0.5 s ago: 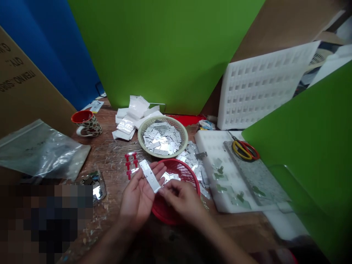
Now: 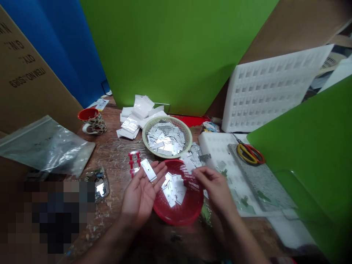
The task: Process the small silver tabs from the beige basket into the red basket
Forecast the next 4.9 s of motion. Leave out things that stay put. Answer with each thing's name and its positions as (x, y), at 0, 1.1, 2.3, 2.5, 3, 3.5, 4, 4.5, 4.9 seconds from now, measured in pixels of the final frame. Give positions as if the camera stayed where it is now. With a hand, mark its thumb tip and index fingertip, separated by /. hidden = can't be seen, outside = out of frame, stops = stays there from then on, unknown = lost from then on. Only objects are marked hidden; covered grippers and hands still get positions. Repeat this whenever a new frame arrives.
handful of silver tabs: hidden hidden hidden hidden hidden hidden (166, 140) (163, 183) (161, 182)
left hand: (146, 167)/(155, 161) (175, 195)/(177, 189) (161, 183)/(164, 179) (166, 181)/(168, 178) (169, 182)/(171, 179) (164, 181)/(168, 178) (164, 179)/(167, 176) (160, 169)/(166, 161) (158, 170)/(165, 163)
right hand: (192, 170)/(191, 174) (178, 146)/(178, 141) (167, 153)/(162, 148) (170, 146)/(165, 143) (162, 155)/(155, 144) (164, 151)/(158, 141) (166, 147)/(162, 138) (166, 183)/(163, 165) (168, 197)/(173, 194)

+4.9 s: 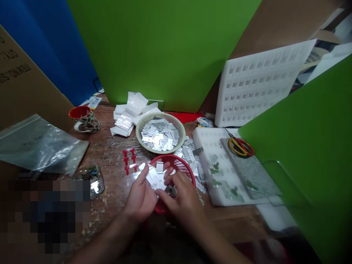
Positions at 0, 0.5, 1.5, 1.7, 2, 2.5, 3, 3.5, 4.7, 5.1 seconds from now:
handful of silver tabs: (155, 177) (156, 176) (161, 195) (157, 188) (156, 185) (158, 182) (155, 176) (151, 176) (152, 184) (151, 183)
small silver tab: hidden hidden (157, 184) (166, 178) (168, 174) (189, 156) hidden hidden hidden hidden
left hand: (151, 165)/(159, 158) (161, 174)/(163, 160) (148, 161)/(174, 174) (153, 165)/(170, 171) (156, 170)/(164, 167) (156, 175)/(161, 165) (158, 173)/(155, 156) (159, 174)/(156, 157) (154, 177)/(158, 163) (152, 175)/(156, 164)
right hand: (161, 190)/(166, 187) (167, 181)/(169, 176) (153, 171)/(155, 170) (170, 166)/(172, 167) (179, 175)/(179, 173) (195, 158)/(200, 157) (162, 186)/(167, 185) (181, 180)/(177, 178) (172, 164)/(172, 169) (180, 167)/(178, 167)

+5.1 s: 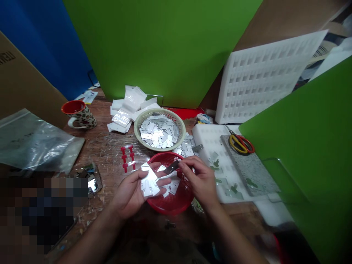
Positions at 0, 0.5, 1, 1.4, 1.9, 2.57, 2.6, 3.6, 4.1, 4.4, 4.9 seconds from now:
handful of silver tabs: (150, 181) (147, 178) (149, 174) (149, 171) (148, 173) (150, 172) (150, 172) (152, 175) hidden hidden hidden
small silver tab: (167, 171) (165, 181) hidden hidden hidden hidden hidden hidden hidden hidden hidden
small silver tab: hidden hidden hidden hidden hidden hidden hidden (163, 170) (170, 169) (173, 174) hidden
small silver tab: hidden hidden hidden hidden hidden hidden hidden hidden (149, 172) (147, 170) (165, 168)
left hand: (151, 173)/(155, 162) (148, 169)/(154, 158) (146, 164)/(155, 156) (152, 166)/(154, 154) (154, 167)/(155, 156) (155, 167)/(154, 155) (155, 167)/(154, 155) (151, 165)/(157, 156) (146, 162)/(156, 156) (141, 159)/(155, 155) (149, 164)/(157, 157)
right hand: (181, 165)/(178, 165) (175, 197)/(165, 193) (171, 190)/(170, 182) (157, 187)/(158, 185) (164, 178)/(168, 181) (163, 184)/(166, 178) (163, 184)/(166, 179) (175, 173)/(172, 167) (180, 170)/(179, 166) (185, 172)/(182, 164) (176, 167)/(171, 169)

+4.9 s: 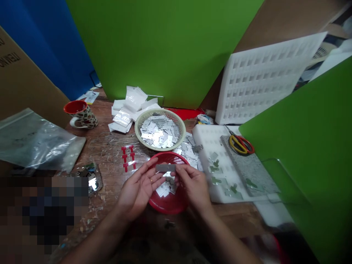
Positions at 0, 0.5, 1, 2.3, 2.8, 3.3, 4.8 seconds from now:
small silver tab: (166, 168) (171, 173) hidden hidden hidden hidden hidden
handful of silver tabs: hidden hidden hidden (155, 158) (160, 184) (163, 186) (155, 178)
left hand: (149, 163)/(158, 157) (148, 164)/(150, 156) (149, 165)/(152, 158) (148, 154)/(161, 155) (157, 165)/(167, 164) (164, 178)/(165, 165) (158, 174)/(158, 160)
right hand: (176, 167)/(171, 168) (183, 154)/(180, 152) (167, 132)/(156, 118) (163, 151)/(154, 147) (177, 188)/(159, 170) (177, 164)/(177, 167) unknown

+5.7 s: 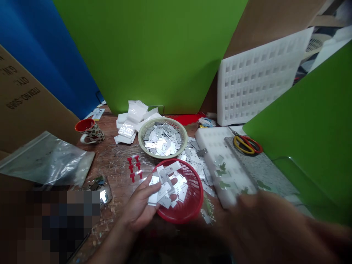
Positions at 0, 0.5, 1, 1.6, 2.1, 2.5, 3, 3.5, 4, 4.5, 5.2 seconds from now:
handful of silver tabs: (161, 187) (163, 190) (159, 189) (160, 188) (161, 189) (163, 191) (165, 192) (165, 193) (164, 196) (160, 192) (158, 192)
small silver tab: (173, 168) (175, 171) (178, 181) (179, 182) (181, 183) hidden hidden hidden hidden hidden hidden
small silver tab: hidden hidden hidden hidden hidden hidden hidden hidden (176, 171) (195, 158) hidden
left hand: (162, 184)/(160, 168) (167, 187)/(166, 171) (160, 184)/(158, 169) (162, 184)/(160, 168) (163, 184)/(161, 169) (166, 185)/(164, 170) (169, 187)/(169, 175) (168, 193)/(169, 173) (166, 194)/(167, 175) (163, 188)/(164, 171) (161, 181)/(164, 171)

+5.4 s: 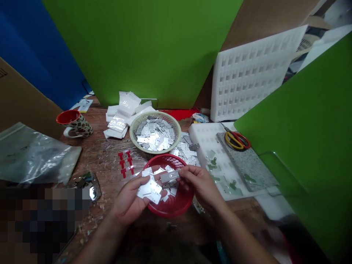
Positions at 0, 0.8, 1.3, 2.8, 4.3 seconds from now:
left hand: (152, 177)/(154, 166) (153, 177)/(154, 164) (146, 166)/(157, 162) (157, 180)/(154, 163) (146, 168)/(160, 163)
right hand: (178, 169)/(179, 175) (179, 170)/(178, 172) (157, 193)/(161, 189) (176, 186)/(173, 179) (154, 191)/(156, 173)

